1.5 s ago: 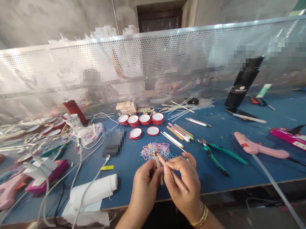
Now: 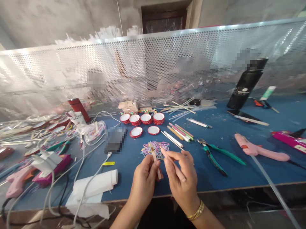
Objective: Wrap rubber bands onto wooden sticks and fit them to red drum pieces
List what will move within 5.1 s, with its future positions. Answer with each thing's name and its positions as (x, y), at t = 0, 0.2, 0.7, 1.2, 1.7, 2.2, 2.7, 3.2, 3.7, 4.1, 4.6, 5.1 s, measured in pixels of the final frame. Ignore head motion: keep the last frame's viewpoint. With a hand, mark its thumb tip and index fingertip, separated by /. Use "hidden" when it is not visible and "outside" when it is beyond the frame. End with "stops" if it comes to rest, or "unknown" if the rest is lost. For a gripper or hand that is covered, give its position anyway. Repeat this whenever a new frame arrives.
pink pen: (174, 166) (174, 166) (178, 168) (177, 167) (175, 172) (174, 176) (173, 174) (174, 172) (174, 170) stops
left hand: (159, 160)/(159, 171) (158, 158)/(159, 168) (164, 162)/(163, 166) (163, 165)/(162, 166) (162, 164)/(160, 170) (160, 164)/(162, 169) (159, 165)/(161, 169) (159, 164)/(160, 169) (161, 164)/(163, 166) stops
right hand: (167, 160)/(165, 155) (167, 160)/(164, 155) (171, 162)/(168, 156) (171, 162)/(170, 163) (168, 164)/(168, 169) (168, 166)/(168, 174) (167, 165)/(167, 171) (168, 164)/(169, 170) stops

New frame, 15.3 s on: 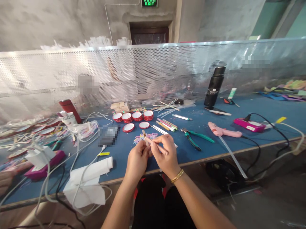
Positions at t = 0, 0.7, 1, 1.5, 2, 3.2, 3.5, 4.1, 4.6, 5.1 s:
pink pen: (157, 146) (157, 146) (157, 145) (157, 145) (158, 146) (157, 146) (159, 146) (158, 139) (160, 141) (161, 141)
right hand: (154, 142)/(154, 145) (153, 141)/(153, 144) (153, 141)/(153, 144) (153, 140)/(152, 144) (154, 141)/(154, 146) (154, 141)/(154, 146) (155, 141)/(155, 145) (151, 137)/(150, 134) stops

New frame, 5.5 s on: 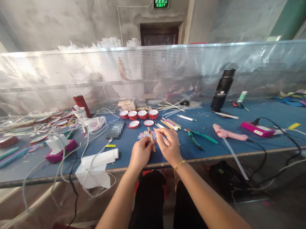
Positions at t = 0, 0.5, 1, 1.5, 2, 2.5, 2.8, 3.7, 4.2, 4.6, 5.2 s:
pink pen: (164, 137) (169, 140) (166, 144) stops
right hand: (159, 134)/(155, 132) (162, 135)/(161, 137) (161, 140)/(161, 142) (162, 139)/(160, 142) (162, 139)/(160, 141) stops

